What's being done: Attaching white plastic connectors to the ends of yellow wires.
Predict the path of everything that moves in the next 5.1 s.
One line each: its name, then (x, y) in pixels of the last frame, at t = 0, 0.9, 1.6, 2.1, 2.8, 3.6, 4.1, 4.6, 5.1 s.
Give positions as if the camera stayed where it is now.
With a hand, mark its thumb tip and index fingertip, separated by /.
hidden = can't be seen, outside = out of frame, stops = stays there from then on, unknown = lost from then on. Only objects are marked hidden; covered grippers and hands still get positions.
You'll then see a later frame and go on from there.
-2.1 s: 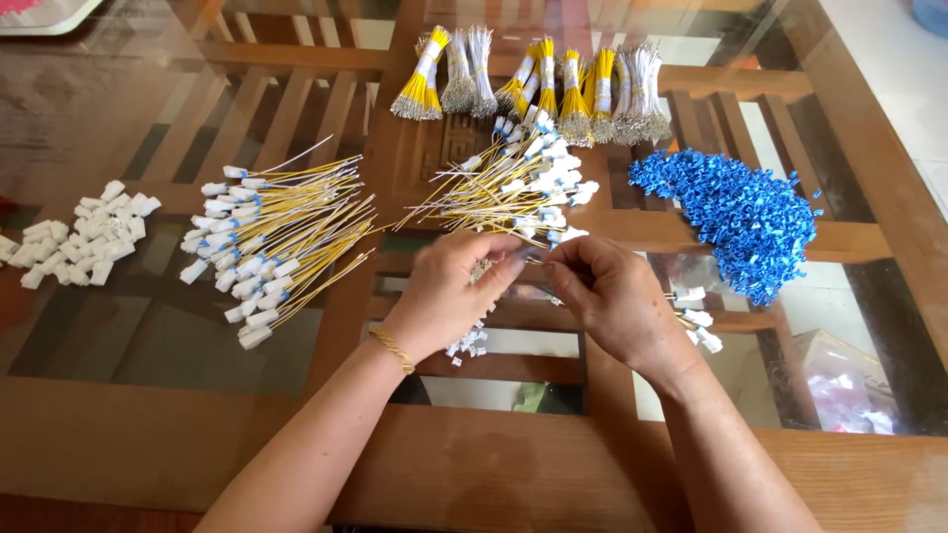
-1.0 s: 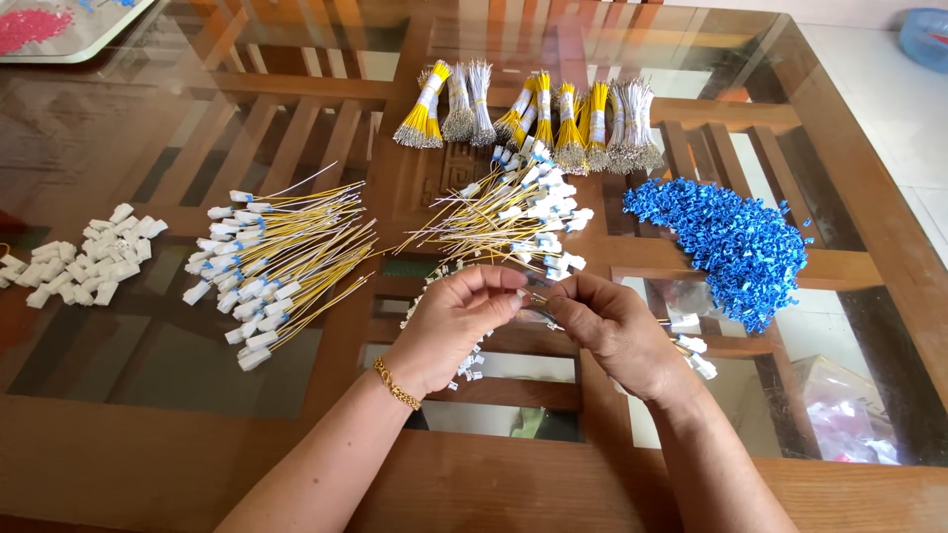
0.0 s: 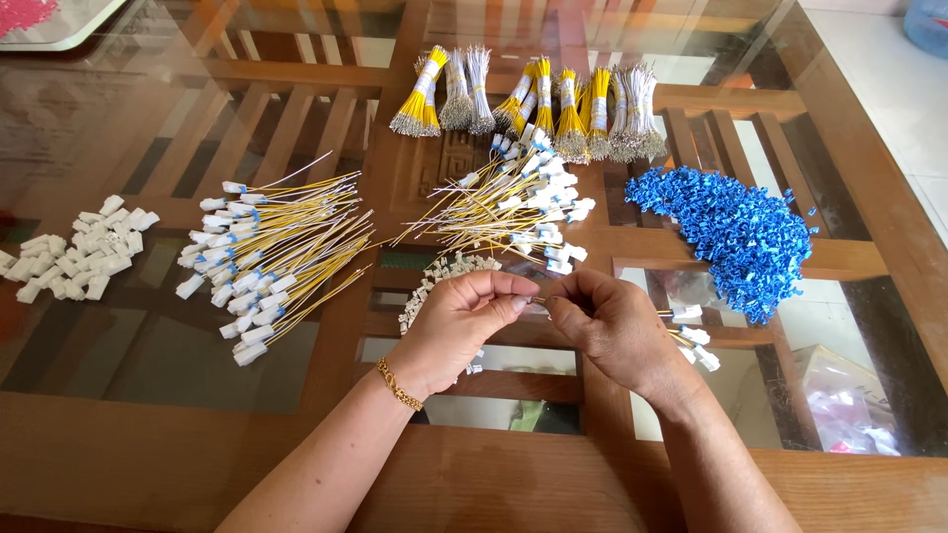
yellow and white wire pair with plug: (539, 302) (539, 297) (541, 297) (544, 300) (543, 301) (544, 303) (541, 306) (617, 310) hidden
small white plastic connector: (524, 301) (524, 297) (527, 299) (530, 298) (531, 299) (533, 304) (533, 307) (588, 301) hidden
left hand: (520, 303)/(531, 292) (520, 302)/(530, 288) (518, 302)/(529, 291) (519, 298)/(530, 288) (519, 300)/(532, 291) (520, 306)/(532, 296) (523, 312)/(535, 302) (506, 294)/(516, 272) (473, 251)/(470, 213)
right hand: (554, 306)/(555, 310) (552, 301)/(549, 305) (554, 302)/(553, 307) (551, 308)/(552, 310) (553, 309)/(555, 310) (553, 313)/(556, 310) (547, 313)/(549, 314) (609, 282)/(613, 283) (586, 255)/(591, 243)

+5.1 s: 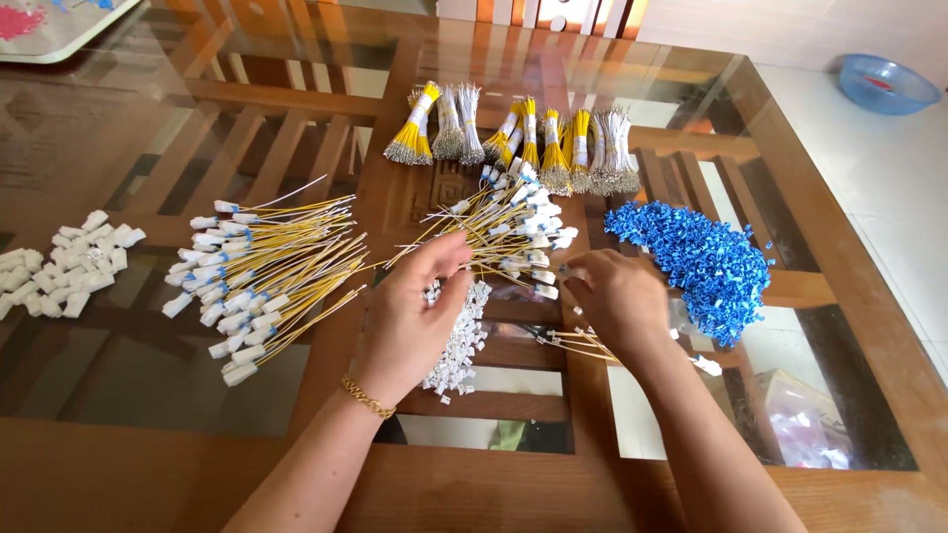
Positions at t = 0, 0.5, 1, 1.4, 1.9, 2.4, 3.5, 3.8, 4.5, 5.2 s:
yellow and white wire pair with plug: (548, 269) (574, 303) (518, 291) (512, 286) (503, 291) (521, 292) (531, 304) stops
left hand: (469, 275)/(465, 240) (510, 303)/(510, 304) (506, 298)/(509, 301) (503, 295)/(513, 290) (496, 297)/(494, 295) (481, 295)/(484, 283) (493, 294)/(505, 290) (510, 307)/(521, 303) (509, 305)/(512, 307) (502, 307)/(515, 297)
right hand: (569, 280)/(573, 270) (628, 312)/(634, 297) (527, 300)/(528, 296) (526, 295)/(524, 298) (517, 299)/(514, 286) (539, 298)/(540, 300) (539, 311)/(532, 316) (540, 310)/(533, 314) (533, 313)/(529, 310) (541, 310)/(537, 314)

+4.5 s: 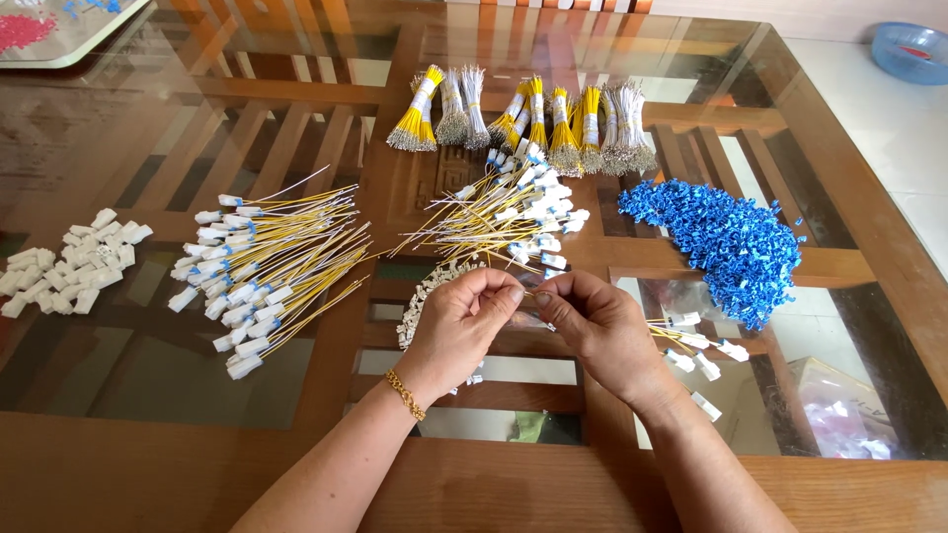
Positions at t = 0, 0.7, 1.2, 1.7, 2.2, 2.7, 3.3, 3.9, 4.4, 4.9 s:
yellow and white wire pair with plug: (532, 293) (537, 294) (535, 296) (538, 299) (540, 304) (539, 304) (540, 303) (608, 314) (628, 308) hidden
yellow and white wire pair with plug: hidden hidden hidden hidden hidden hidden hidden hidden (547, 212) (551, 263)
small white plastic connector: (520, 290) (520, 294) (521, 292) (527, 300) (530, 303) (530, 304) (532, 302) (564, 297) (590, 292) hidden
left hand: (518, 295)/(521, 298) (511, 297)/(524, 287) (508, 291)/(519, 286) (512, 299)/(526, 294) (517, 303)/(530, 297) (518, 305)/(529, 297) (519, 301)/(528, 295) (509, 285)/(518, 273) (486, 265)/(490, 251) (545, 275)/(528, 222)
right hand: (543, 304)/(539, 300) (552, 301)/(547, 305) (549, 304)/(541, 306) (549, 304)/(546, 311) (550, 311)/(554, 313) (548, 310)/(547, 311) (544, 310)/(540, 312) (600, 297)/(599, 289) (582, 220)/(580, 208) (583, 271)/(586, 252)

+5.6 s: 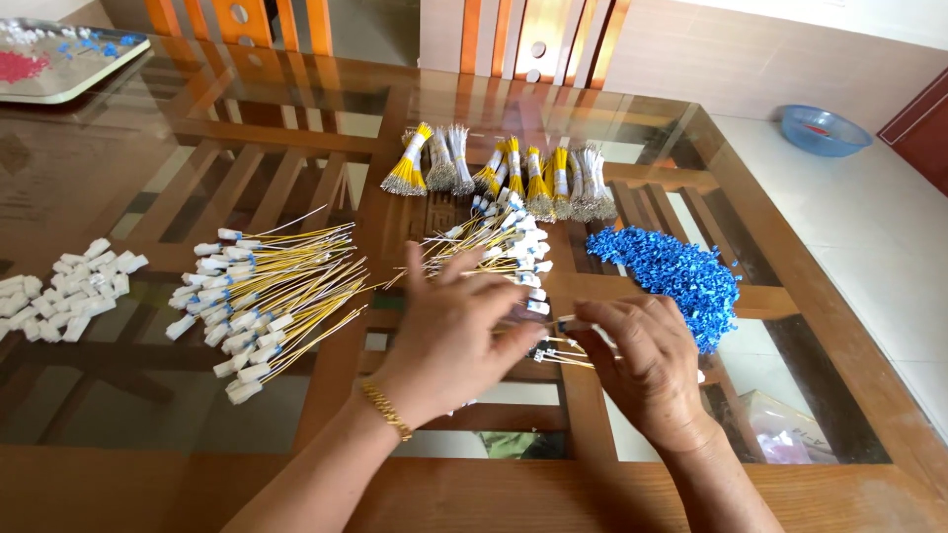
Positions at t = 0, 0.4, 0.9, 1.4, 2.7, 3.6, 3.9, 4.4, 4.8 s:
yellow and white wire pair with plug: (548, 324) (540, 312) (491, 310) (494, 306) (510, 301) (500, 327) stops
left hand: (535, 329)/(521, 296) (499, 324)/(504, 321) (485, 317)/(486, 315) (475, 310)/(486, 302) (485, 349)/(480, 345) (484, 328)/(492, 328) (478, 322)/(487, 321) (473, 323)/(484, 315) (473, 320)/(489, 323)
right hand: (576, 331)/(587, 306) (586, 324)/(597, 295) (503, 320)/(501, 307) (507, 311)/(506, 315) (527, 308)/(523, 319) (510, 330)/(505, 334) stops

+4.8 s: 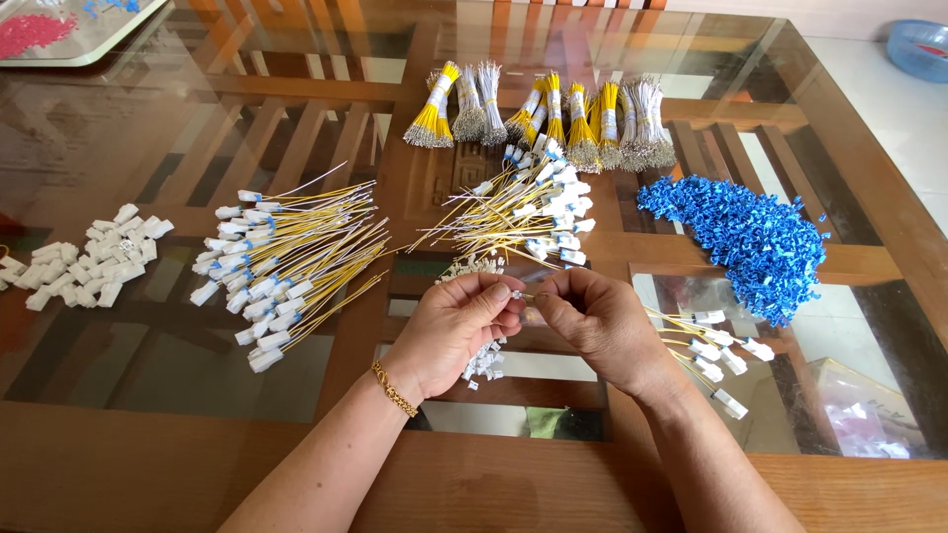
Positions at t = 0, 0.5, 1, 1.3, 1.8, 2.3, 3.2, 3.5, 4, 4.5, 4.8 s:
yellow and white wire pair with plug: (529, 296) (529, 298) (527, 300) (533, 303) (610, 314) hidden hidden hidden hidden hidden hidden
yellow and white wire pair with plug: hidden hidden hidden hidden hidden (547, 249) (552, 283) (573, 297) (529, 291) stops
small white plastic connector: (515, 295) (517, 296) (519, 301) (527, 303) (586, 313) hidden hidden hidden hidden hidden hidden
left hand: (500, 288)/(517, 291) (503, 291)/(516, 290) (509, 298)/(523, 295) (518, 302)/(529, 300) (476, 270)/(480, 256) (497, 273)/(489, 234) (530, 293)/(508, 228) (507, 306)/(513, 302) (521, 304)/(524, 303) (514, 300)/(519, 294) (511, 299)/(515, 290)
right hand: (542, 300)/(540, 300) (543, 304)/(544, 302) (536, 309)/(536, 308) (541, 312)/(540, 313) (586, 274)/(588, 266) (563, 269)/(571, 257) (558, 302)/(566, 262) (623, 318)/(626, 271) (540, 304)/(538, 292) (539, 297)/(538, 297) (539, 296)/(535, 297)

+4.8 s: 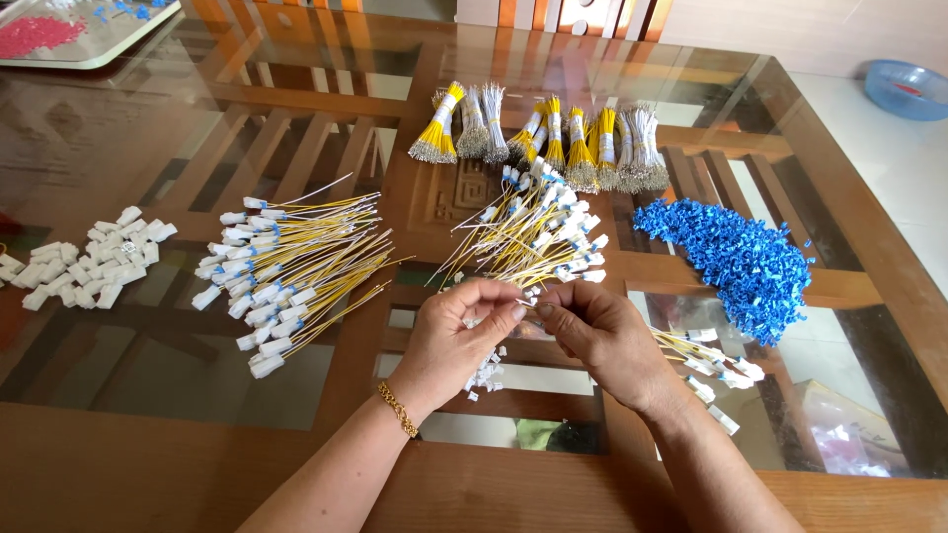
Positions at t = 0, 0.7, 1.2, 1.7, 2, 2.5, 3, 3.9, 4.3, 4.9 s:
yellow and white wire pair with plug: (532, 305) (532, 315) (559, 302) (551, 312) (546, 324) (541, 322) (544, 324) stops
small white plastic connector: hidden hidden hidden (535, 310) (537, 322) (531, 319) (524, 317) (537, 327) stops
left hand: (518, 312)/(522, 304) (517, 314)/(513, 307) (507, 324)/(503, 328) (527, 320)/(534, 310) (530, 325)/(538, 317) (529, 323)/(531, 326) (517, 320)/(525, 301) (519, 330)/(531, 318) stops
right hand: (545, 311)/(541, 312) (547, 322)/(550, 312) (576, 302)/(568, 315) (566, 316)/(559, 321) (558, 323)/(551, 327) (555, 330)/(552, 330) (560, 325)/(556, 335) (561, 330)/(558, 337) (562, 336)/(564, 339) (561, 338)/(563, 339)

